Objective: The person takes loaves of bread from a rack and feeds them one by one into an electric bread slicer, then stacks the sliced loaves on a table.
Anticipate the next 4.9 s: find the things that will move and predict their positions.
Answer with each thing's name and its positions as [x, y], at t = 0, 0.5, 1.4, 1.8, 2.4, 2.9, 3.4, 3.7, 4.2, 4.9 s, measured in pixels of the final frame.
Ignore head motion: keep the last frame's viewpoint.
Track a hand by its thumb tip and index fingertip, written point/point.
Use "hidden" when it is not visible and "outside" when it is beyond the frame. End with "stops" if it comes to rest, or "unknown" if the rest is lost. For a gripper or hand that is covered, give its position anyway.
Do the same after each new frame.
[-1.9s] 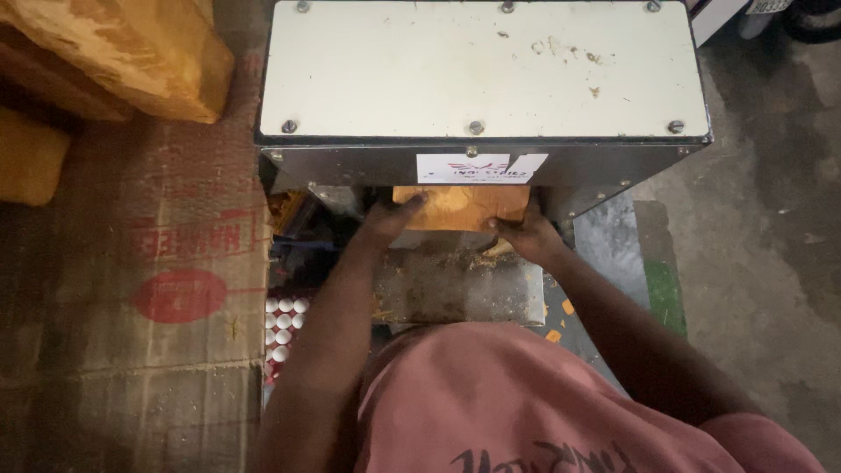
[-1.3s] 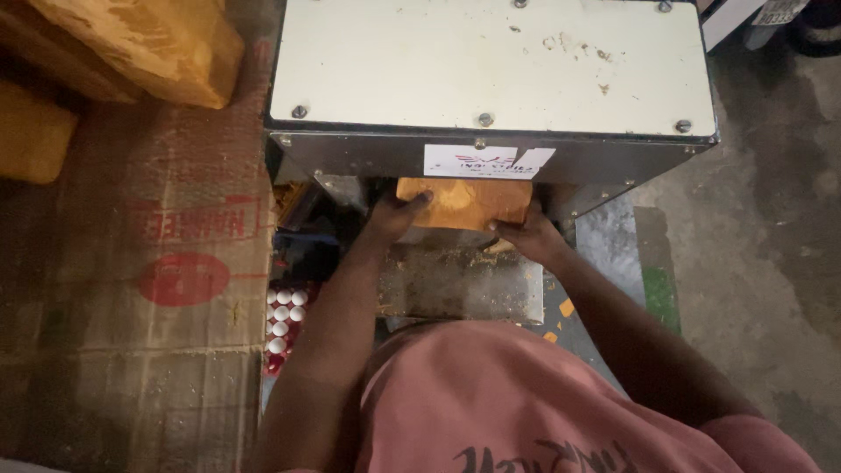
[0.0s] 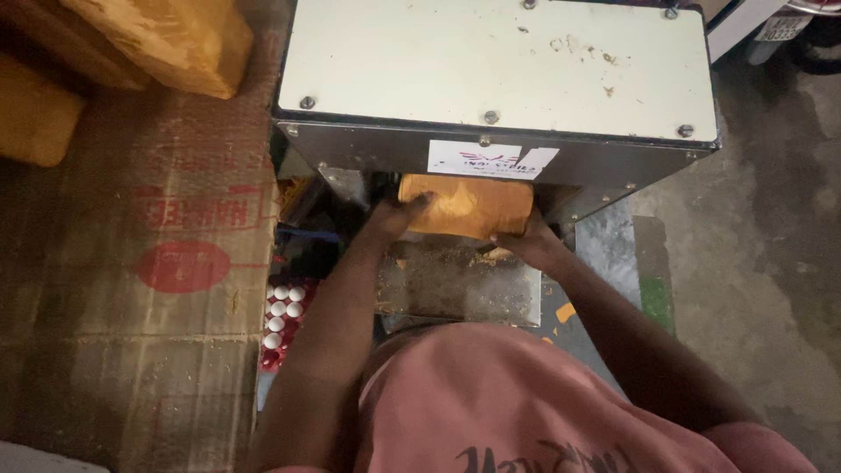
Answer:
golden bread loaf: [467, 206] [464, 213] [240, 181] [103, 151] [7, 1] outside stops
left hand: [429, 194]/[421, 202] [430, 206]/[421, 213] [84, 290]/[92, 279] [12, 314]/[23, 289] outside [69, 420]/[9, 413] outside outside outside outside
right hand: [492, 237]/[503, 202] [488, 245]/[492, 219] [212, 284]/[128, 230] outside [57, 162]/outside [41, 322]/[29, 280] outside outside outside outside

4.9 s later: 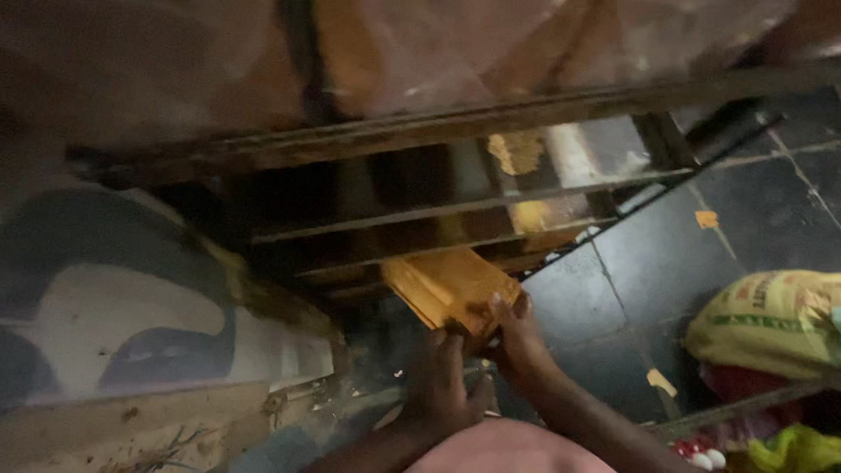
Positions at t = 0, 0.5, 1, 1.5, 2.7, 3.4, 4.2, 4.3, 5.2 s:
golden bread loaf: [451, 289] [594, 368] outside outside hidden hidden hidden hidden hidden
left hand: [482, 378]/[462, 332] [507, 342]/[528, 348] outside outside unknown
right hand: [500, 297]/[498, 291] [591, 440]/[654, 420] outside outside unknown

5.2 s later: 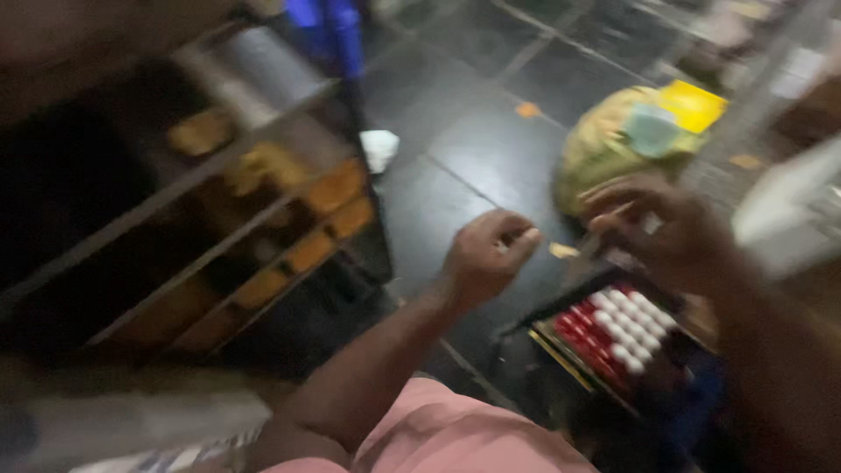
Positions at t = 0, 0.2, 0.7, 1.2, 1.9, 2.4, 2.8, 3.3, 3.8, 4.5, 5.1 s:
golden bread loaf: hidden [296, 212] [324, 216] [323, 213] [321, 223] [302, 231] [359, 248] [548, 304] outside hidden outside
left hand: [533, 237]/[526, 232] [341, 230]/[335, 229] [338, 225]/[326, 232] [314, 232]/[310, 247] [311, 232]/[317, 240] [348, 271]/[311, 251] [335, 286]/[362, 288] [465, 238]/[541, 245] outside unknown
right hand: [597, 225]/[591, 205] [400, 227]/[390, 213] [335, 212]/[330, 197] [329, 220]/[331, 188] [334, 219]/[334, 193] [346, 214]/[359, 211] [423, 257]/[435, 221] [542, 425]/[591, 365] outside unknown

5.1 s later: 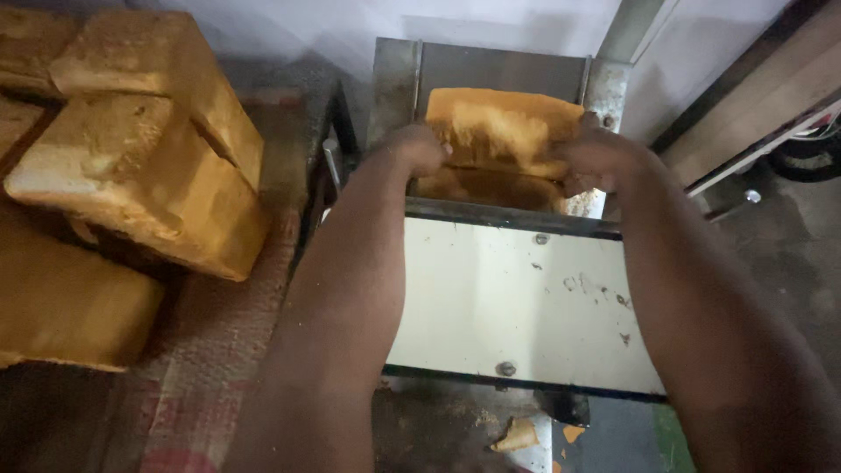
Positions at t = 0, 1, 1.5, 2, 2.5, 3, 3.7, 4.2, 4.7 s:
golden bread loaf: [503, 129] [508, 134] [507, 143] [511, 146] [510, 145] [512, 143] [508, 143] [507, 143] [498, 159]
left hand: [451, 148]/[431, 151] [461, 123]/[439, 86] [511, 96]/[499, 52] [516, 124]/[523, 83] [511, 126]/[511, 103] [457, 112]/[450, 27] [488, 88]/[466, 104] [482, 128]/[467, 115] [397, 422]/[381, 424]
right hand: [546, 147]/[588, 123] [550, 151]/[583, 71] [523, 152]/[534, 86] [517, 146]/[529, 92] [520, 140]/[528, 93] [558, 90]/[570, 91] [619, 46]/[544, 122] [528, 114]/[539, 131] outside

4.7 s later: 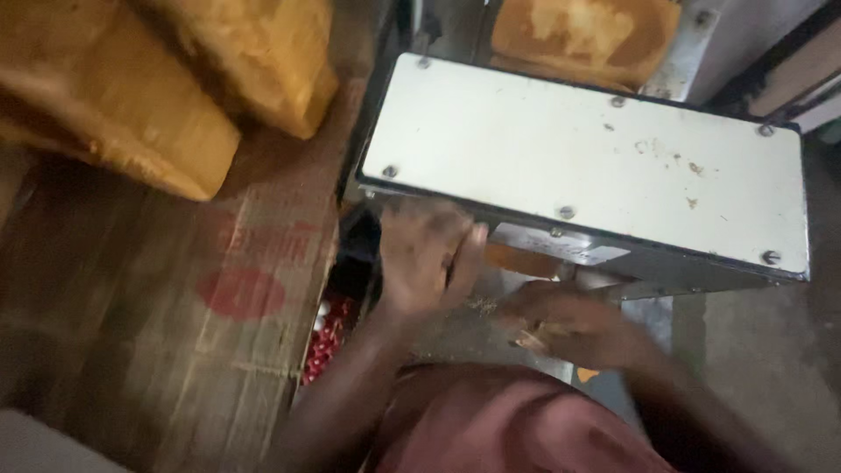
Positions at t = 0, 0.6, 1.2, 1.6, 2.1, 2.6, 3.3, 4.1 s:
golden bread loaf: [523, 260] [523, 260] [513, 254] [506, 254] stops
left hand: [478, 229]/[466, 224] [389, 417]/[378, 413] [473, 260]/[456, 228] [481, 250]/[434, 228] [468, 248]/[462, 239] [466, 258]/[463, 243] [467, 261]/[457, 231] [467, 259]/[454, 234]
right hand: [529, 344]/[503, 320] [535, 367]/[531, 352] [543, 278]/[558, 256] [542, 270]/[556, 253] [526, 270]/[557, 244] [524, 273]/[555, 243] [523, 274]/[550, 248] [523, 281]/[544, 257]

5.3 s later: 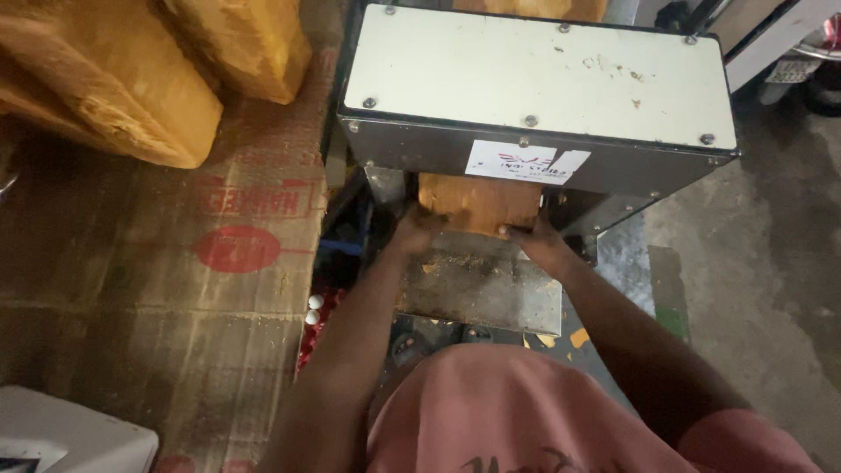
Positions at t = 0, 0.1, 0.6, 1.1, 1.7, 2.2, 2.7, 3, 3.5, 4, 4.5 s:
golden bread loaf: [480, 205] [480, 205] [477, 211] [479, 211] [478, 214] [477, 216] [477, 226] [470, 255] [337, 220] [150, 167] [152, 29]
left hand: [446, 221]/[424, 208] [449, 215]/[443, 201] [446, 209]/[438, 201] [451, 207]/[441, 192] [448, 219]/[442, 199] [444, 221]/[440, 208] [445, 231]/[443, 233] [434, 234]/[425, 225] [253, 251]/[248, 243] [247, 259]/[208, 237] [259, 158]/[190, 126]
right hand: [500, 229]/[515, 205] [501, 231]/[506, 208] [499, 229]/[508, 222] [499, 233]/[503, 221] [500, 237]/[498, 227] [500, 241]/[500, 226] [502, 251]/[501, 235] [496, 269]/[504, 245] [401, 310]/[409, 207] [200, 236]/[146, 153] [238, 153]/[230, 87]

